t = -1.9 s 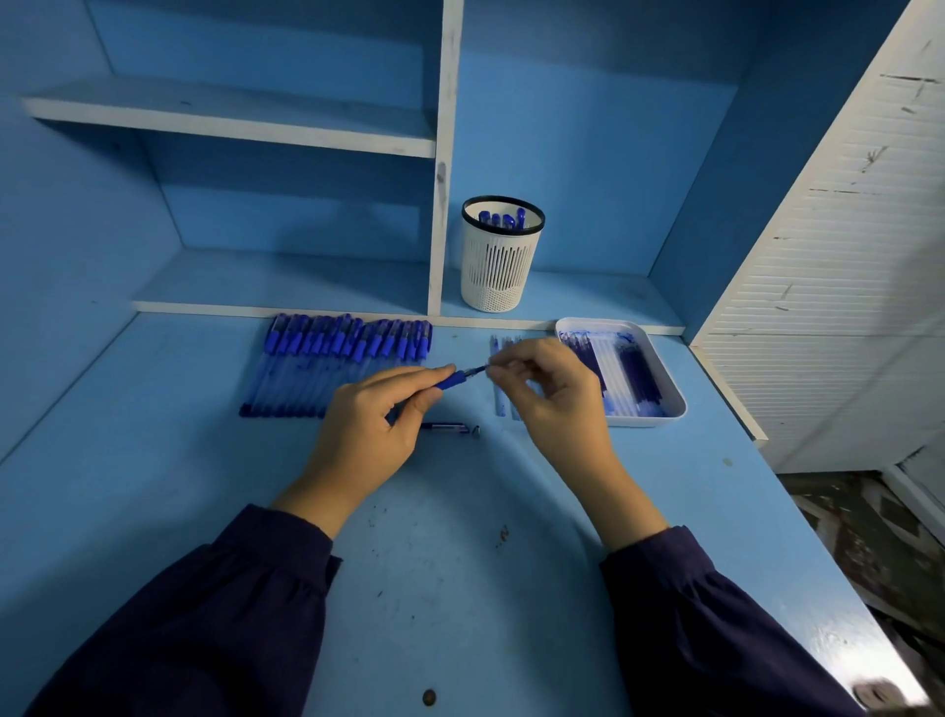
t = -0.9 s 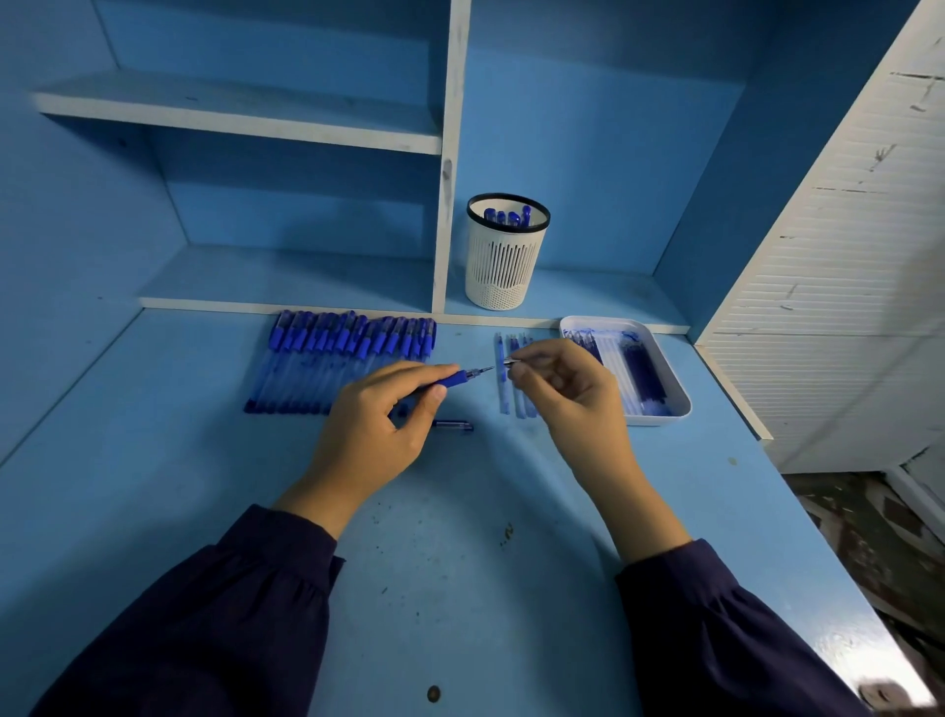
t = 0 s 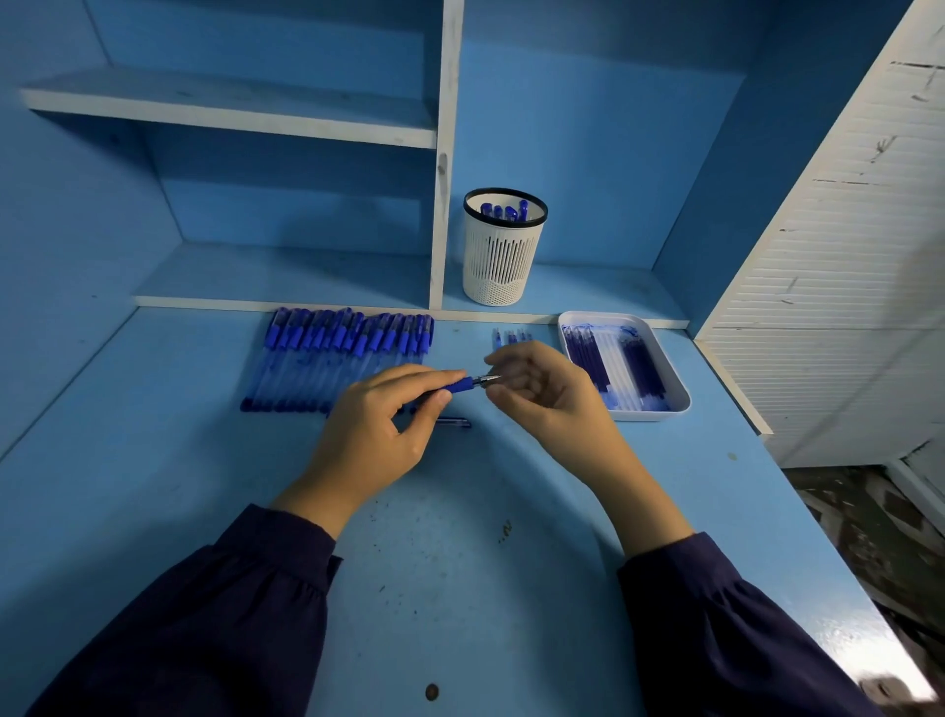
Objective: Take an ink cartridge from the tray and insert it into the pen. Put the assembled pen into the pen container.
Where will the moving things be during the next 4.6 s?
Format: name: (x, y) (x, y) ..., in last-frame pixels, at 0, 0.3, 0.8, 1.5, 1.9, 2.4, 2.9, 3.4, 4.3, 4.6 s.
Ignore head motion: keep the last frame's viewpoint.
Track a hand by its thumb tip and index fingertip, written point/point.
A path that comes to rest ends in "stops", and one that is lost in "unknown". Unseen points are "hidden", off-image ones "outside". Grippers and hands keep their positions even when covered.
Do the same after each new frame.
blue gel pen: (440, 392) (441, 393) (442, 395) (416, 378) (421, 386) (440, 400) (443, 374) (592, 141) (524, 209) (524, 209)
silver pen tip cone: (486, 380) (485, 383) (487, 385) (460, 365) (468, 376) hidden hidden hidden hidden hidden
clear blue pen cap: (450, 423) (450, 423) (450, 423) (447, 421) (496, 375) (479, 394) (480, 359) (638, 130) hidden hidden
left hand: (443, 391)/(459, 368) (444, 393)/(460, 369) (446, 395)/(459, 371) (419, 375)/(431, 354) (425, 386)/(440, 365) (429, 402)/(445, 375) (439, 373)/(448, 347) (401, 353)/(402, 331) (392, 359)/(395, 331) (381, 384)/(383, 348)
right hand: (490, 386)/(488, 372) (488, 384)/(484, 381) (491, 393)/(488, 383) (464, 430)/(452, 418) (521, 366)/(501, 362) (485, 397)/(481, 385) (488, 366)/(485, 337) (636, 144)/(649, 134) (507, 288)/(509, 276) (422, 372)/(424, 357)

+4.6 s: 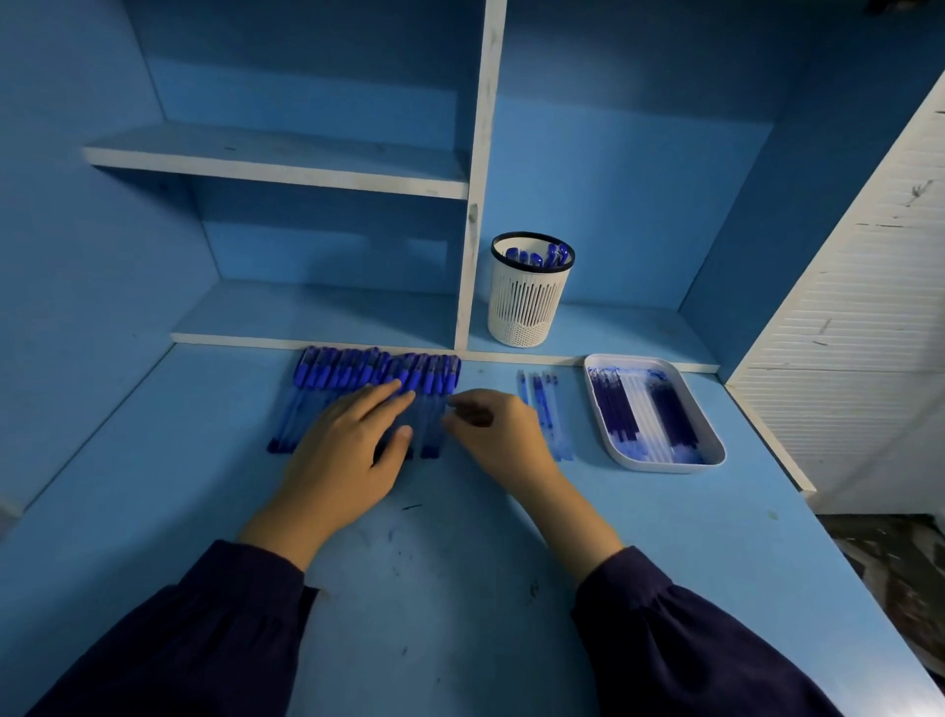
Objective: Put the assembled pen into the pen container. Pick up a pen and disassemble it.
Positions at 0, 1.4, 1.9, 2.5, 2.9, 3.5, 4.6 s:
blue gel pen: (444, 407) (434, 410) (464, 473) (459, 468) (445, 449) (428, 440) (435, 454)
clear blue pen cap: (453, 371) (428, 348) (497, 436) (500, 427) (513, 390) (475, 451) (475, 451)
silver pen tip cone: hidden hidden hidden hidden (483, 410) (471, 423) (480, 442)
left hand: (406, 428)/(409, 390) (434, 407)/(418, 362) (478, 472)/(493, 440) (477, 456)/(490, 422) (459, 440)/(472, 413) (438, 439)/(446, 410) (445, 451)/(459, 422)
right hand: (447, 416)/(449, 400) (463, 458)/(457, 431) (510, 418)/(509, 409) (516, 408)/(509, 403) (530, 390)/(525, 383) (498, 398)/(490, 428) (482, 442)/(490, 436)

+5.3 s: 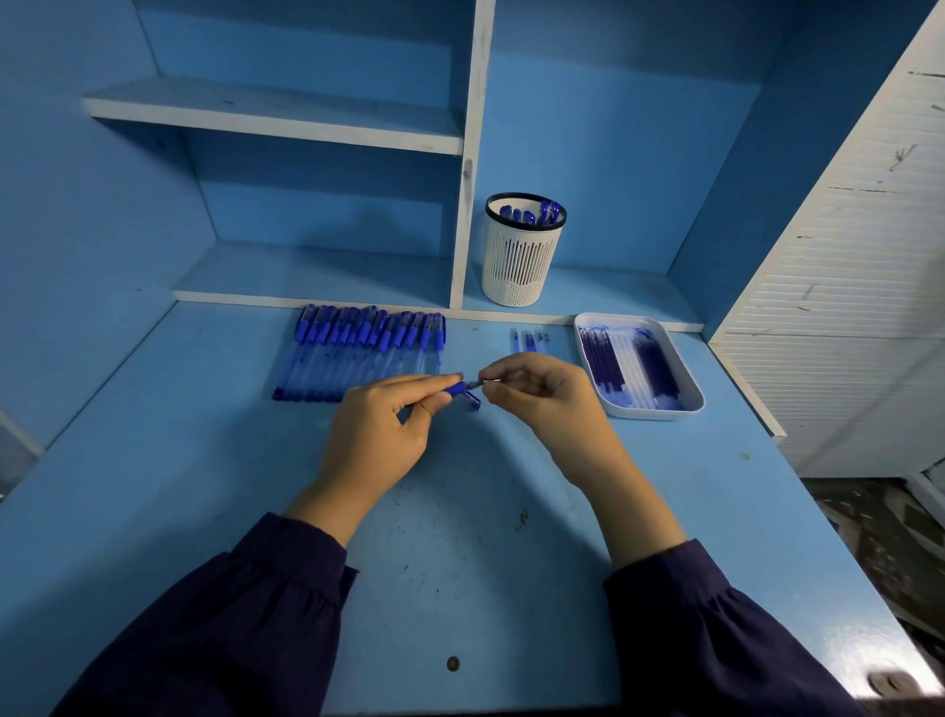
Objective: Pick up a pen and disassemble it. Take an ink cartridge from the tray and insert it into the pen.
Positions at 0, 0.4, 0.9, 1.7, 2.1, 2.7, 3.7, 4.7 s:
blue gel pen: (434, 396) (429, 392) (431, 394) (433, 387) (444, 382) (454, 341) (497, 339) (496, 346)
silver pen tip cone: (486, 381) (498, 401) (491, 419) stops
nearly empty ink cartridge: hidden (475, 381) (478, 383) (501, 349) (541, 304) (509, 360) stops
left hand: (443, 395)/(452, 369) (439, 393)/(448, 367) (441, 395)/(452, 370) (447, 383)/(452, 357) (451, 381)/(459, 354) (461, 336)/(464, 313) (505, 339)/(511, 315) (505, 346)/(509, 324)
right hand: (488, 389)/(484, 380) (499, 402)/(501, 404) (493, 400)/(498, 380) (526, 345)/(524, 333) (567, 293)/(569, 279) (507, 333)/(505, 325) (624, 358)/(613, 347) (641, 354)/(622, 343)

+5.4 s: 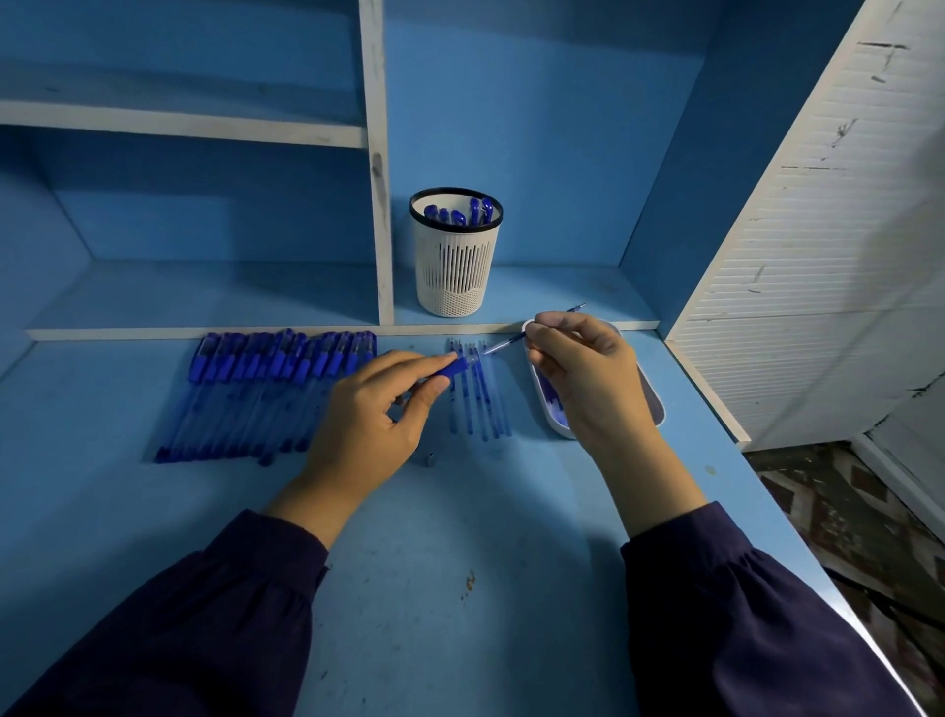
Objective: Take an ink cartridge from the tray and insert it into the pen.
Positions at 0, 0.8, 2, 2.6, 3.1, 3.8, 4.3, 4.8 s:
blue gel pen: (431, 377) (415, 389) (371, 415) (377, 420) (382, 426) stops
silver pen tip cone: (430, 460) (430, 460) (430, 460) (454, 392) (434, 411) stops
full blue ink cartridge: (529, 333) (487, 341) (423, 387) (430, 399) hidden hidden hidden hidden
left hand: (441, 377)/(445, 350) (428, 381)/(435, 354) (380, 410)/(387, 383) (382, 417)/(395, 391) (388, 422)/(400, 396) stops
right hand: (529, 332)/(535, 323) (487, 350)/(494, 335) (460, 423)/(440, 408) (466, 393)/(461, 389) (444, 411)/(444, 413) (440, 422)/(439, 402) stops

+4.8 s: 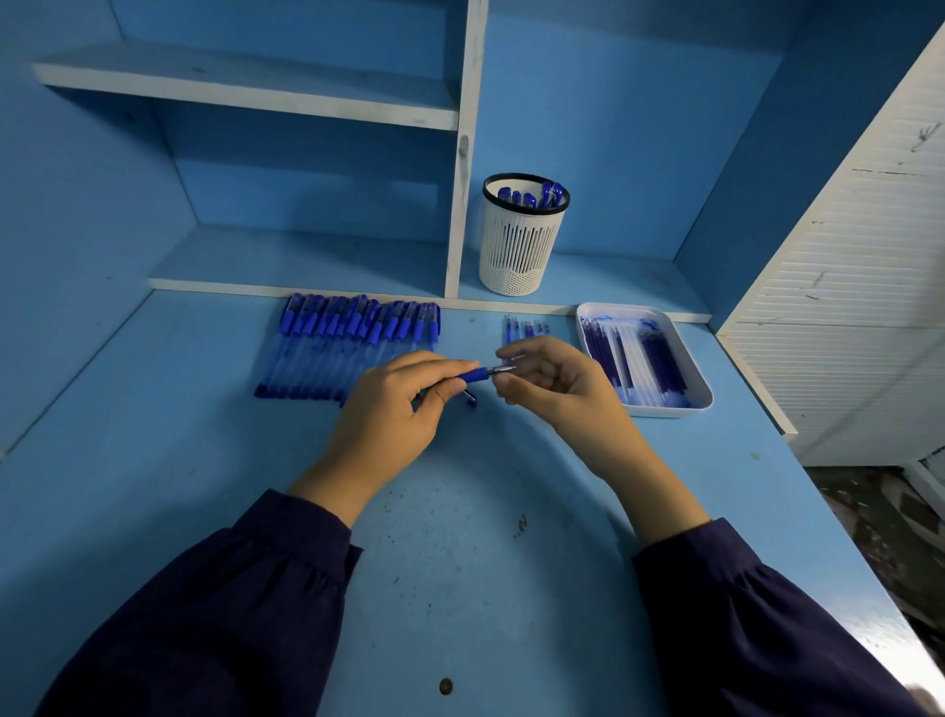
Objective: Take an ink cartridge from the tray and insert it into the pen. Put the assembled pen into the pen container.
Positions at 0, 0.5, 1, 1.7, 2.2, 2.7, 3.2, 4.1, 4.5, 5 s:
blue gel pen: (449, 383) (449, 384) (419, 368) (416, 377) (421, 386) (429, 393) (443, 355) (565, 159) (560, 191) (560, 191)
clear blue pen cap: (470, 398) (470, 398) (459, 388) (489, 374) (468, 383) (467, 393) (497, 343) (586, 119) (562, 185) (562, 185)
silver pen tip cone: (502, 370) (503, 375) (468, 355) (465, 368) hidden hidden hidden hidden hidden hidden
left hand: (457, 379)/(469, 356) (459, 382)/(470, 360) (428, 367)/(435, 345) (425, 379)/(436, 358) (427, 385)/(441, 367) (421, 391)/(442, 376) (438, 360)/(446, 333) (414, 340)/(402, 307) (412, 341)/(406, 310) (389, 364)/(390, 335)
right hand: (501, 380)/(498, 364) (501, 383)/(500, 373) (474, 394)/(480, 376) (513, 366)/(494, 364) (487, 381)/(472, 374) (485, 389)/(475, 381) (503, 350)/(503, 324) (587, 128)/(589, 113) (591, 200)/(583, 177) (441, 355)/(445, 340)

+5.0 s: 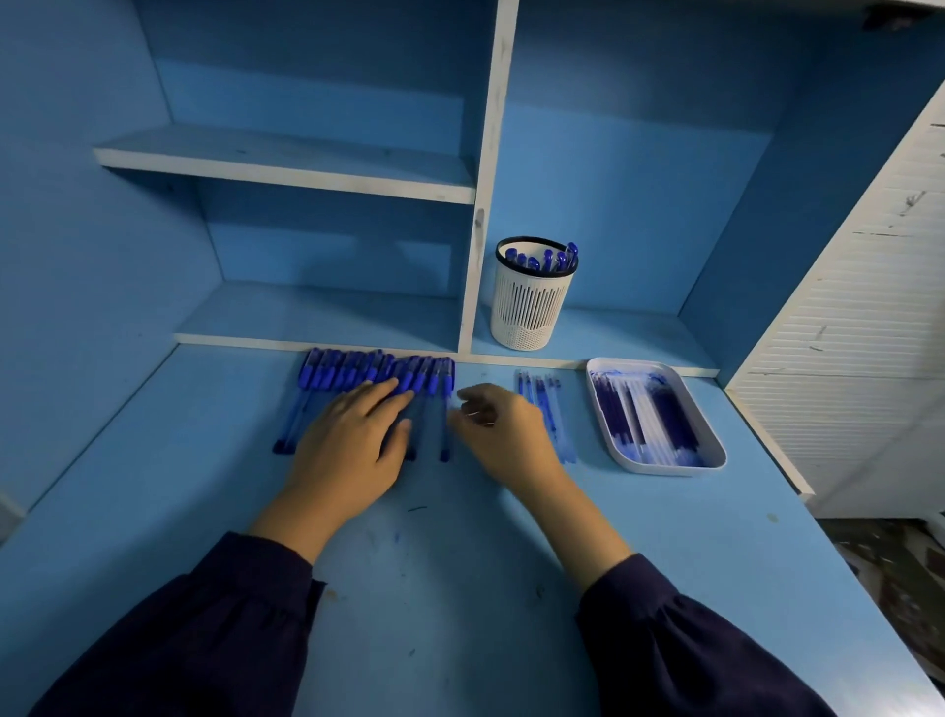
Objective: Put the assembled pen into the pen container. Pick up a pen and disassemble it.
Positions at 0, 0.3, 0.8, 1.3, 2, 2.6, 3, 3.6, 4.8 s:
blue gel pen: (446, 409) (447, 410) (465, 404) (425, 435) (454, 476) (458, 477) (458, 480) (406, 443) (435, 468)
clear blue pen cap: (449, 371) (450, 373) (452, 359) (411, 352) (493, 432) (495, 427) (503, 420) (466, 468) (462, 477)
left hand: (404, 422)/(405, 391) (399, 430)/(399, 397) (414, 419)/(414, 381) (425, 398)/(408, 354) (473, 459)/(483, 427) (468, 457)/(480, 425) (470, 453)/(491, 417) (422, 425)/(423, 396) (445, 447)/(457, 428)
right hand: (455, 412)/(459, 396) (450, 434)/(445, 413) (479, 421)/(476, 403) (446, 467)/(442, 437) (506, 419)/(504, 407) (505, 423)/(500, 413) (518, 409)/(513, 397) (479, 478)/(479, 469) (478, 450)/(484, 439)

